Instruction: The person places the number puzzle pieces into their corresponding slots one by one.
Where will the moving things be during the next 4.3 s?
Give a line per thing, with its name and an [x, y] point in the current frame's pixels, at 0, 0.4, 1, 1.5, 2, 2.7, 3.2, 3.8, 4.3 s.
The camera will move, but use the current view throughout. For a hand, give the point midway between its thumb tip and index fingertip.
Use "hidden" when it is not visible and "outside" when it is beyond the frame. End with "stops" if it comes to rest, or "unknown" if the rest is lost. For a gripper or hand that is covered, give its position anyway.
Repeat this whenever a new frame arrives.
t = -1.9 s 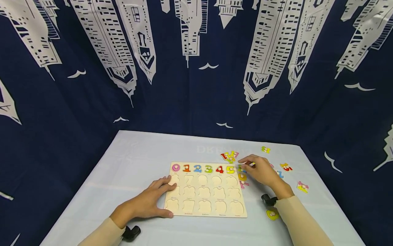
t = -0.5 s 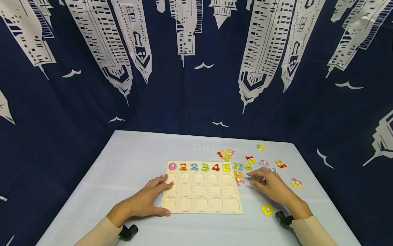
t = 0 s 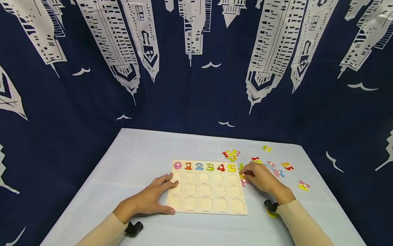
orange number 6 puzzle piece: [243, 176] [241, 171] [196, 174] [176, 178] stops
right hand: [246, 176] [244, 170] [200, 173] [181, 176] [180, 177] [187, 174] [223, 169] [247, 182] [247, 183]

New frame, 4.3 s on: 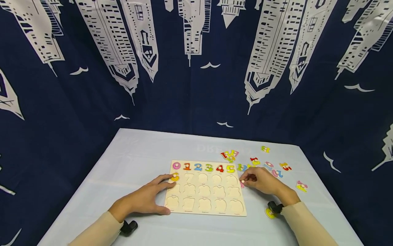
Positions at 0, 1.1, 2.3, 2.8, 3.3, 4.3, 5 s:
pink number 7 puzzle piece: [243, 184] [218, 177] [190, 178] stops
yellow number 8 puzzle piece: [270, 213] [270, 213] [270, 213] [270, 213] [271, 213] [272, 213] [262, 203]
right hand: [246, 183] [224, 176] [194, 177] [195, 178] [218, 180] [276, 213] [266, 203]

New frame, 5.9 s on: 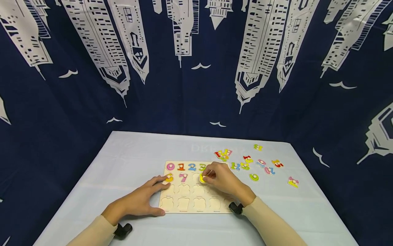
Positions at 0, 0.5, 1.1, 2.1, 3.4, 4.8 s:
green number 9 puzzle piece: [254, 177] [254, 177] [254, 177] hidden [248, 176] [210, 177]
right hand: [208, 178] [201, 177] [205, 175] [250, 174] [254, 176] [217, 178]

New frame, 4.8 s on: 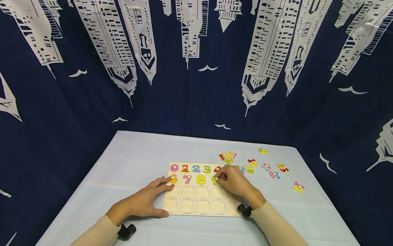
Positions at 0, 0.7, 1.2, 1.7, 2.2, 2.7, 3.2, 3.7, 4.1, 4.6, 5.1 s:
blue and pink number 10 puzzle piece: [266, 167] [266, 167] [266, 166] [265, 165] [264, 166] [260, 166] [255, 168] [244, 173] [235, 178] [229, 180] [229, 181]
right hand: [221, 180] [225, 177] [257, 165] [269, 165] [268, 166] [265, 166] [260, 168] [249, 172] [240, 178] [234, 182] [233, 181]

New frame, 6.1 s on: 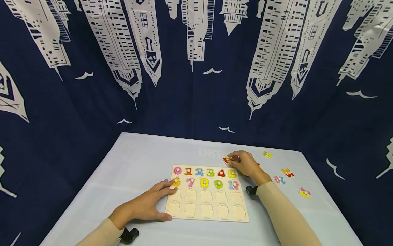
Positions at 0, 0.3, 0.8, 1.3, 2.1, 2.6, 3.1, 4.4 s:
yellow and red number 11 puzzle piece: [227, 160] [226, 160] [227, 160] [223, 167] [192, 187] [180, 192] [176, 193] [176, 193]
right hand: [233, 160] [231, 159] [231, 159] [228, 168] [196, 187] [185, 193] [179, 194] [241, 167]

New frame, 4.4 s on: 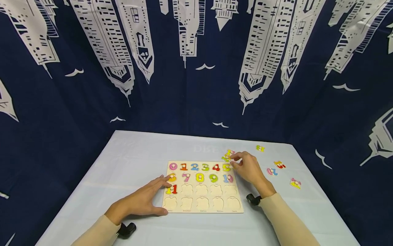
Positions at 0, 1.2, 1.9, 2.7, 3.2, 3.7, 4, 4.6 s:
green and blue number 12 puzzle piece: hidden [235, 165] [207, 178] [185, 189] stops
right hand: [235, 161] [241, 165] [213, 178] [191, 189] [190, 189] [204, 183] [226, 178] [261, 164]

